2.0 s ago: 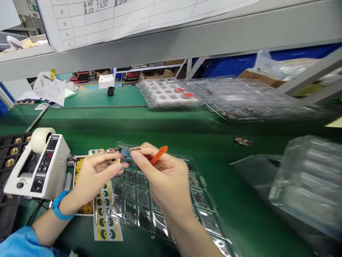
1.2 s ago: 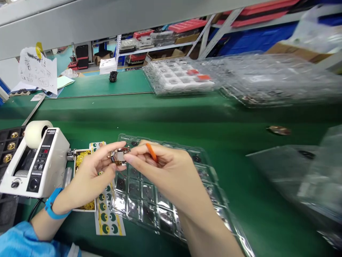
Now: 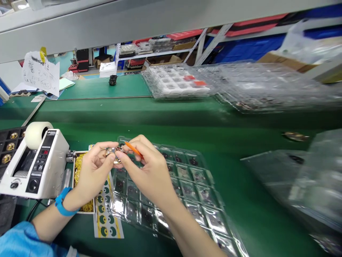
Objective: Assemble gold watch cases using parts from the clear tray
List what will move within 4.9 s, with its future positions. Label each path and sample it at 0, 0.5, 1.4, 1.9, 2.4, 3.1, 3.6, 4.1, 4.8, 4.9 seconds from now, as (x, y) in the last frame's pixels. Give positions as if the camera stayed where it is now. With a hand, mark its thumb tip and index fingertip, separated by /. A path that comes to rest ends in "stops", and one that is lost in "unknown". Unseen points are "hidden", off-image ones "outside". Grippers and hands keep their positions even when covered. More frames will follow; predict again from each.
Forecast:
orange plastic pry stick: (135, 150) (147, 156) (135, 180) (134, 181) (133, 170) (138, 182) (141, 174) (143, 169) (145, 171) (137, 176)
gold watch case: (114, 154) (110, 155) (112, 162) (109, 165) (110, 159) (104, 162) (105, 160) (107, 155) (105, 147) (105, 146)
left hand: (119, 153)/(118, 146) (114, 155)/(110, 155) (113, 162)/(118, 156) (112, 164)/(119, 157) (112, 157)/(105, 157) (111, 166)/(110, 162) (113, 163)/(112, 160) (119, 157)/(117, 154) (106, 146)/(112, 149) (105, 149)/(111, 148)
right hand: (120, 150)/(123, 159) (124, 152)/(123, 152) (122, 161)/(114, 162) (119, 160)/(114, 163) (117, 156)/(120, 153) (112, 166)/(117, 175) (115, 161)/(124, 178) (115, 155)/(127, 174) (113, 157)/(116, 170) (108, 161)/(114, 173)

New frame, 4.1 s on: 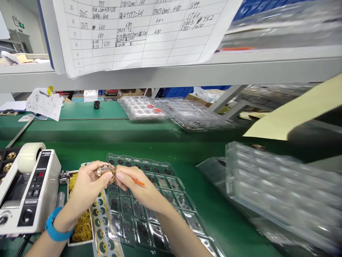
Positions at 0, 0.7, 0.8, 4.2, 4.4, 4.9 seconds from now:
orange plastic pry stick: (138, 182) (140, 184) (134, 188) (133, 167) (138, 166) (135, 171)
gold watch case: (106, 172) (102, 165) (103, 164) (113, 166) (114, 170) (115, 179)
left hand: (118, 173)/(114, 171) (103, 163)/(108, 167) (103, 166)/(108, 166) unknown
right hand: (115, 171)/(124, 189) (114, 173)/(115, 186) (110, 176)/(114, 189) (121, 166)/(120, 174) (124, 169)/(122, 177) (123, 176)/(122, 185)

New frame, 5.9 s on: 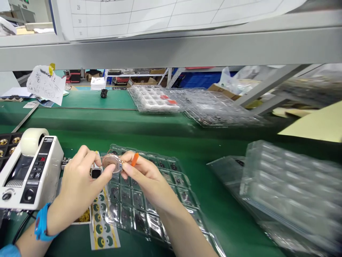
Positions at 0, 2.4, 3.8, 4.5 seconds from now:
orange plastic pry stick: (135, 160) (150, 146) (120, 197) (159, 167)
gold watch case: (111, 163) (126, 143) (182, 142) (182, 142)
gold watch case: hidden (31, 212) (89, 153) (104, 173)
yellow adhesive backing ring: hidden hidden (89, 152) (103, 172)
left hand: (103, 161)/(97, 170) (11, 210)/(5, 205) (93, 151)/(90, 141) (110, 176)/(116, 159)
right hand: (122, 161)/(121, 173) (140, 136)/(134, 150) (115, 193)/(99, 191) (139, 167)/(129, 172)

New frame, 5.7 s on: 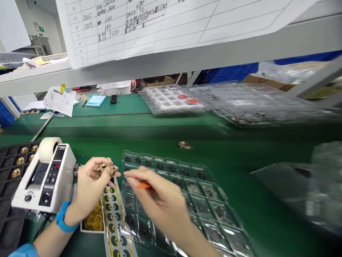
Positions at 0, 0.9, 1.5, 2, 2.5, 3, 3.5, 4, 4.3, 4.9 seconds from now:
orange plastic pry stick: (143, 186) (151, 185) (104, 186) (210, 216) (207, 231) (174, 187) (142, 180) (158, 172) (152, 161) (146, 166)
gold watch case: (106, 171) (116, 166) (70, 168) (86, 166) (98, 166) (108, 165) (106, 163) (110, 168) (114, 166) (117, 167)
small grey disc component: hidden hidden hidden hidden (190, 219) (146, 175) (118, 174) (124, 171) (120, 165) (117, 168)
yellow adhesive backing ring: (105, 170) (122, 179) hidden hidden hidden hidden hidden hidden hidden hidden
left hand: (112, 167)/(111, 165) (113, 172)/(119, 157) (77, 172)/(68, 156) unknown
right hand: (130, 175)/(122, 179) (129, 181)/(134, 190) (99, 189)/(100, 194) (201, 214)/(191, 213) (199, 228)/(191, 227) (150, 177)/(140, 179) (118, 173)/(118, 183) (126, 168)/(127, 179) (125, 164)/(128, 171) (122, 165)/(122, 175)

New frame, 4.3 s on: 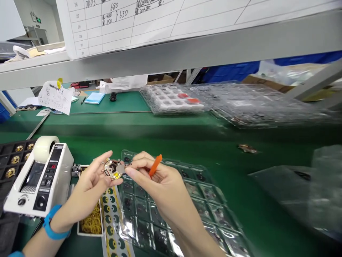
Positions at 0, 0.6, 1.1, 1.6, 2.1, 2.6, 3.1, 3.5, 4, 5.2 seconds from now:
orange plastic pry stick: (155, 166) (149, 170) (151, 170) (139, 174) (133, 175) (144, 205) (140, 206) (138, 204) (137, 204) (142, 213)
gold watch case: (113, 169) (117, 171) (118, 171) (114, 170) (111, 172) (111, 183) (110, 181) (111, 179) (111, 178) (103, 182)
small grey disc component: (121, 168) (117, 172) (118, 172) (114, 170) hidden hidden hidden hidden hidden hidden
left hand: (113, 173)/(114, 151) (117, 178)/(120, 155) (117, 179)/(122, 158) (120, 171)/(119, 163) (114, 173)/(119, 176) (121, 182)/(110, 180) (115, 184)/(119, 175) (113, 182)/(120, 174) (113, 180)/(116, 178) (112, 185)/(110, 186)
right hand: (126, 167)/(129, 175) (123, 169)/(122, 179) (124, 169)/(124, 180) (121, 169)/(121, 178) (120, 169)/(122, 176) (120, 178)/(117, 181) (119, 180)/(116, 183) (119, 179)/(114, 179) (119, 177)/(114, 178) (118, 182)/(118, 195)

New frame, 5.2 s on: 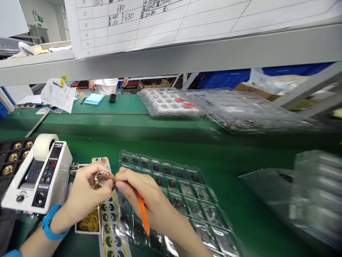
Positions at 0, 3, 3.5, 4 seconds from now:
orange plastic pry stick: (142, 208) (131, 172) (145, 168) (155, 172)
gold watch case: (104, 179) (114, 166) (122, 175) (131, 178)
left hand: (113, 182)/(110, 183) (38, 232)/(41, 240) (103, 202)/(100, 228) (124, 175)/(121, 191)
right hand: (118, 179)/(119, 192) (113, 173)/(117, 172) (133, 177)/(130, 183) (145, 177)/(140, 187)

